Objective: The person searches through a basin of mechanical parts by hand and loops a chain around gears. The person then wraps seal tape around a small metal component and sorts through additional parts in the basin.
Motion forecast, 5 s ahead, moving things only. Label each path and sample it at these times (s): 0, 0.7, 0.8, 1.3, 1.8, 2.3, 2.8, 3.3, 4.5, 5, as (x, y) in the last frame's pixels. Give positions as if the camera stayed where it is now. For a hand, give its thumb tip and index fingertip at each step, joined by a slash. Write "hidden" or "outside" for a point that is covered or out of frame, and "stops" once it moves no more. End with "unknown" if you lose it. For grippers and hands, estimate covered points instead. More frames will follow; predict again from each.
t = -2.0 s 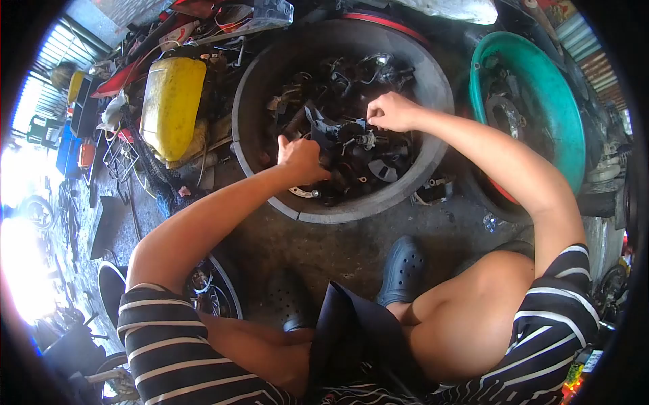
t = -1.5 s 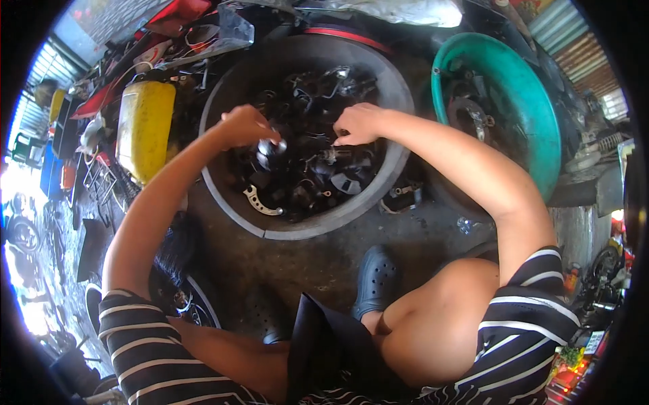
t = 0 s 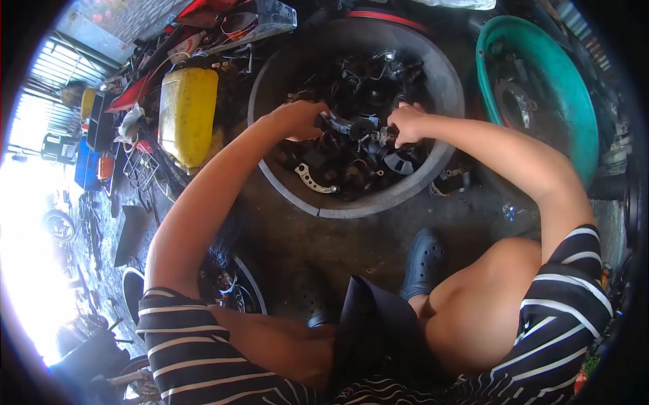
round steel motor part: (385, 135) (386, 141) (382, 138) (374, 53) hidden hidden hidden hidden hidden hidden
left hand: (320, 132)/(327, 112) (312, 146)/(310, 129) (314, 146)/(312, 131) (306, 151)/(305, 136) (323, 146)/(319, 133) (333, 133)/(323, 125) (318, 123)/(307, 111) (317, 163)/(316, 145) (350, 166)/(345, 143) (354, 163)/(333, 165)
right hand: (399, 148)/(391, 123) (381, 138)/(394, 149) (377, 133)/(387, 143) (393, 100)/(391, 97) (368, 125)/(368, 121) (345, 119)/(346, 112) (393, 126)/(383, 108) (398, 149)/(385, 133) (354, 165)/(364, 161) (347, 158)/(356, 158)

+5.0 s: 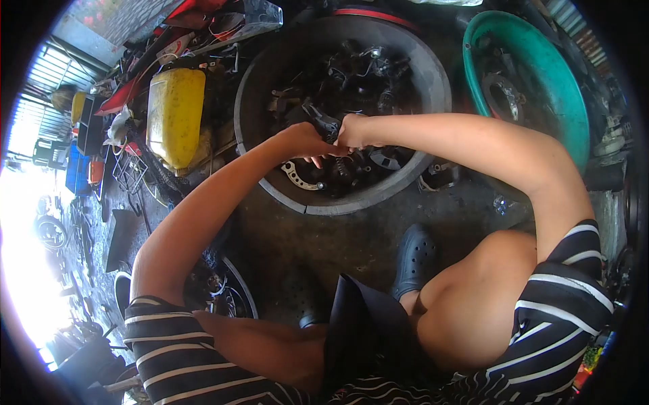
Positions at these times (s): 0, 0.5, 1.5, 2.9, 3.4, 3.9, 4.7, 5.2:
grey fan-shaped metal plate: (384, 159) (384, 159) (384, 159) (384, 159) (384, 159) (380, 103) hidden hidden
left hand: (339, 159)/(319, 161) (294, 137)/(290, 135) (225, 112)/(221, 113) (295, 163)/(295, 148) (291, 151)/(290, 136) (261, 139)/(252, 134) (289, 167)/(278, 153) (281, 159)/(273, 152)
right hand: (333, 154)/(342, 154) (336, 126)/(348, 124) (371, 129)/(377, 117) (365, 148)/(377, 134) (364, 157)/(372, 137) (371, 95)/(383, 84) (315, 147)/(320, 137) (293, 158)/(295, 136)

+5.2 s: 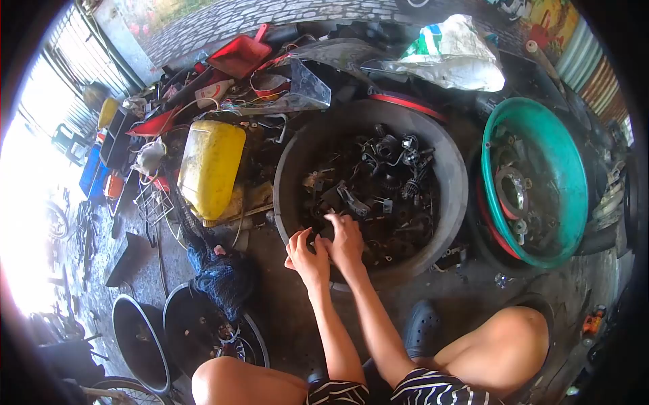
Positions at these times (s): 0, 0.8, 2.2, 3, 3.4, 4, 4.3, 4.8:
grey crescent-shaped metal plate: hidden hidden hidden (306, 238) (306, 186) (336, 155) stops
left hand: (317, 239)/(310, 231) (315, 236)/(305, 229) (318, 229)/(315, 224) (304, 242)/(299, 253) (316, 193)/(309, 199) (302, 213)/(291, 210) (325, 230)/(311, 219) (315, 244)/(310, 221)
right hand: (325, 237)/(331, 218) (348, 203)/(364, 179) (367, 222)/(374, 221) (368, 241)/(370, 227) (347, 266)/(349, 256) (359, 214)/(368, 217) (392, 156)/(404, 149) (390, 214)/(395, 207)

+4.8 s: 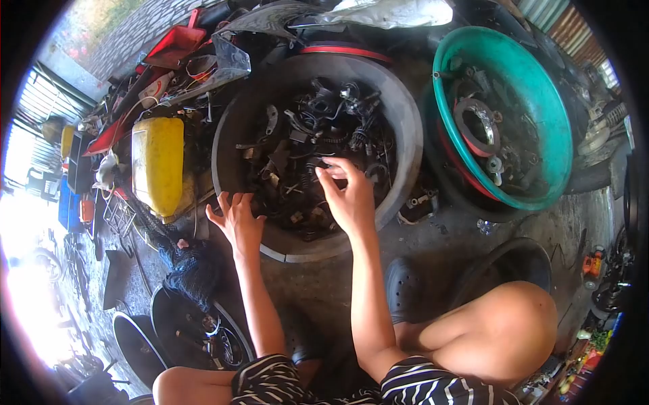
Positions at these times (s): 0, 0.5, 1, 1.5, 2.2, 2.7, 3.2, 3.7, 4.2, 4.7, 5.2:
left hand: (260, 218)/(249, 195) (246, 214)/(248, 201) (243, 185)/(239, 177) (261, 148)/(259, 128) (288, 201)/(283, 190) (294, 194)/(286, 187) (296, 130)/(288, 121) (275, 173)/(269, 158) (254, 164)/(248, 153) (264, 167)/(257, 162) (256, 174)/(249, 164)
right hand: (321, 170)/(328, 162) (297, 173)/(303, 167) (296, 199)/(309, 191) (303, 167)/(315, 154) (344, 164)/(346, 153) (335, 154)/(341, 151) (334, 161)/(344, 158) (335, 160)/(339, 146) (334, 168)/(338, 155) (328, 160)/(324, 145) (327, 159)/(318, 142)

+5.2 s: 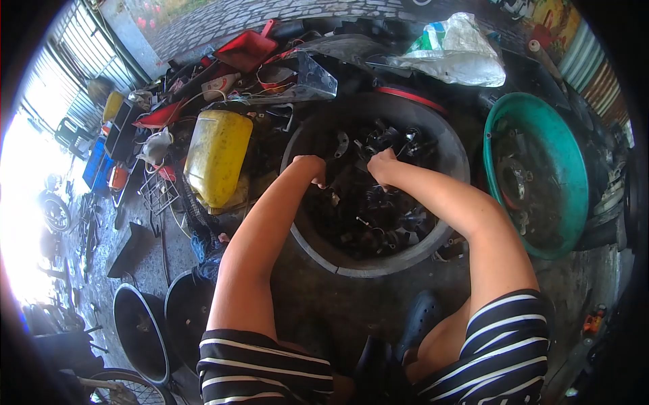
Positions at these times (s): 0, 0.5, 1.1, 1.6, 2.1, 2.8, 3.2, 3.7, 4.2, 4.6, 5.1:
black coil spring: hidden hidden hidden (373, 212) (372, 193) (372, 193) (372, 193) (371, 195) hidden hidden hidden
forked silver metal bracket: hidden hidden hidden hidden hidden hidden hidden hidden (368, 135) (350, 123) (350, 123)
right hand: (387, 191)/(380, 174) (386, 191)/(381, 177) (385, 195)/(379, 180) (389, 202)/(389, 186) (397, 166)/(403, 148) (369, 171)/(373, 173) (377, 187)/(378, 173) (376, 183)/(379, 172) (369, 141)/(380, 134) (376, 151)/(381, 139) (389, 202)/(389, 196)

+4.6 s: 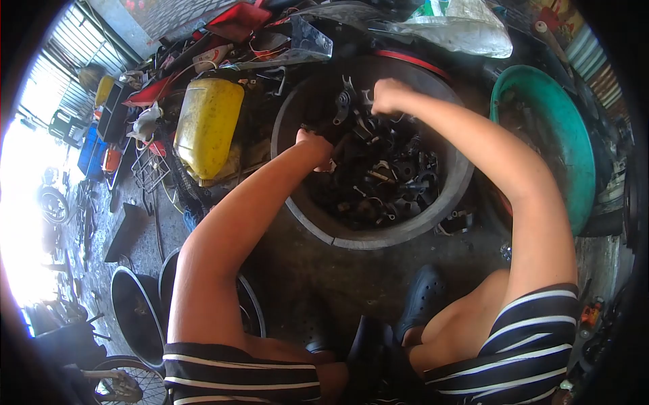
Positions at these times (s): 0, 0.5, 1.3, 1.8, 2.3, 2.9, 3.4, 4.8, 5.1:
chrome cylindrical part: hidden hidden hidden (385, 98) (363, 125) stops
left hand: (328, 169)/(323, 154) (344, 186)/(353, 173) (349, 185)/(358, 171) (357, 176)/(362, 160) (363, 172)/(368, 162) (322, 133)/(323, 112) (319, 145)/(323, 124) (339, 173)/(346, 169) (335, 184)/(336, 183)
right hand: (375, 114)/(380, 101) (389, 169)/(389, 163) (382, 183)/(378, 169) (390, 86)/(392, 79) (398, 100)/(399, 95) (384, 166)/(379, 159) (368, 188)/(378, 185) (408, 74)/(415, 69) (401, 69)/(408, 67)

